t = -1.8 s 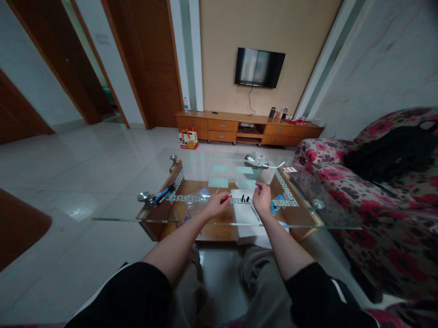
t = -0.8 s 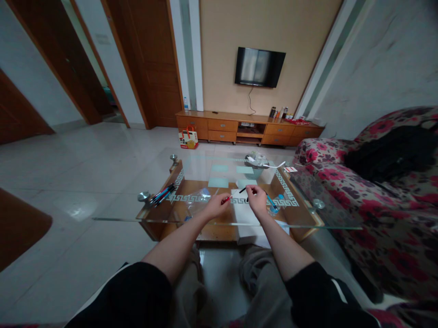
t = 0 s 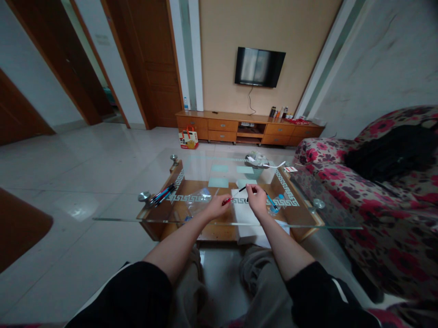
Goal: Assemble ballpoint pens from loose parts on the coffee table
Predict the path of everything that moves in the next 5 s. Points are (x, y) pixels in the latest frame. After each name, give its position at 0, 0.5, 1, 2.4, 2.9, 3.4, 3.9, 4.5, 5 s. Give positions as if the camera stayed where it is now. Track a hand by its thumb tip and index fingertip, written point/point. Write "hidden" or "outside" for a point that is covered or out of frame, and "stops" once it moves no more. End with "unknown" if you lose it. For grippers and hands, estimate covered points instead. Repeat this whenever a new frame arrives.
thin black pen section with refill: (242, 189) (237, 193) (234, 196) stops
right hand: (249, 185)/(247, 188) (242, 188)/(241, 192) (239, 191)/(238, 194) (236, 196)/(237, 199) stops

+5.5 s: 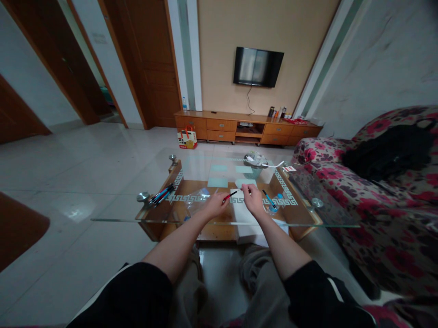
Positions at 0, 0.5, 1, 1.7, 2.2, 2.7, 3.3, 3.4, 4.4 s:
right hand: (245, 186)/(242, 191) (255, 199)/(251, 191) (250, 200)/(249, 194) (248, 190)/(248, 188) stops

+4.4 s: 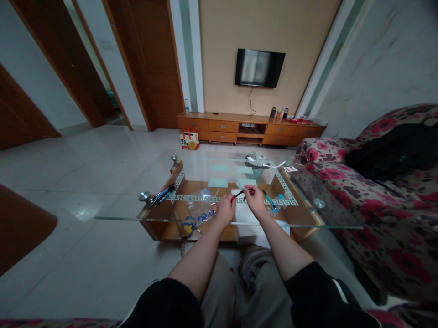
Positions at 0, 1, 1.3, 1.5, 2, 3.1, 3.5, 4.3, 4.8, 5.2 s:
black pen grip sleeve: (242, 191) (237, 196) (236, 196) (236, 197) stops
right hand: (245, 188)/(245, 187) (239, 193)/(241, 190) (238, 194)/(240, 191) (238, 194)/(240, 191) (244, 190)/(243, 189) (252, 196)/(250, 193) (245, 201)/(242, 198) (244, 195)/(242, 195) stops

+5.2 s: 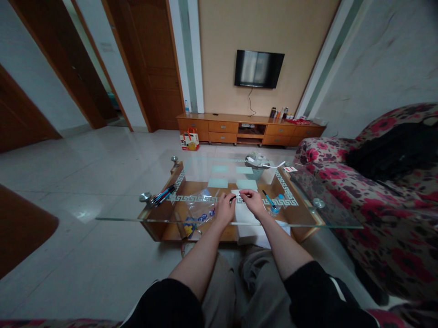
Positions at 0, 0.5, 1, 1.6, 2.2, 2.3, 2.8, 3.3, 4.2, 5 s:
black pen grip sleeve: (233, 198) (234, 199) (234, 199) (235, 200) (235, 201) (235, 201) (235, 201) (235, 201) (236, 202) (240, 190)
right hand: (241, 194)/(240, 193) (240, 196)/(239, 194) (239, 196)/(238, 194) (239, 195)/(240, 202) (241, 196)/(240, 200) (240, 195)/(240, 202) (239, 196)/(239, 202) (240, 195)/(239, 202) (240, 195)/(240, 204) (240, 193)/(240, 199)

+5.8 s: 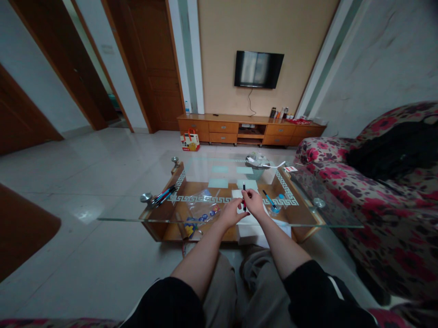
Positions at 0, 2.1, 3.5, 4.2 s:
red pen barrel: (244, 202) (267, 198) stops
black pen grip sleeve: (244, 188) (264, 192) stops
ballpoint pen with black grip: hidden (162, 196) (210, 189) (226, 197)
left hand: (247, 212)/(244, 206) (180, 194)/(177, 191) (203, 193)/(207, 191) (221, 201)/(223, 199)
right hand: (244, 191)/(244, 197) (272, 198)/(272, 198) (245, 191)/(243, 191) (233, 194)/(233, 203)

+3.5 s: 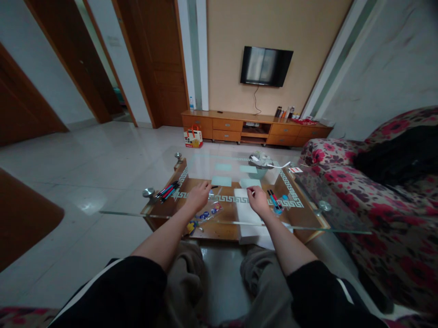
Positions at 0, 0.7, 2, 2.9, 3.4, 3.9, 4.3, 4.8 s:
ballpoint pen with black grip: (213, 187) (229, 196) (228, 198) stops
left hand: (206, 191)/(210, 189) (224, 199)/(227, 197) (222, 202)/(225, 200) (222, 204)/(224, 202) (222, 204)/(225, 203) (221, 206)/(225, 202) stops
right hand: (249, 190)/(247, 191) (237, 193)/(236, 202) (233, 196)/(233, 205) (232, 198)/(233, 205) (231, 199)/(234, 206) (232, 199)/(234, 206) (230, 200)/(233, 206) (231, 204)/(232, 203)

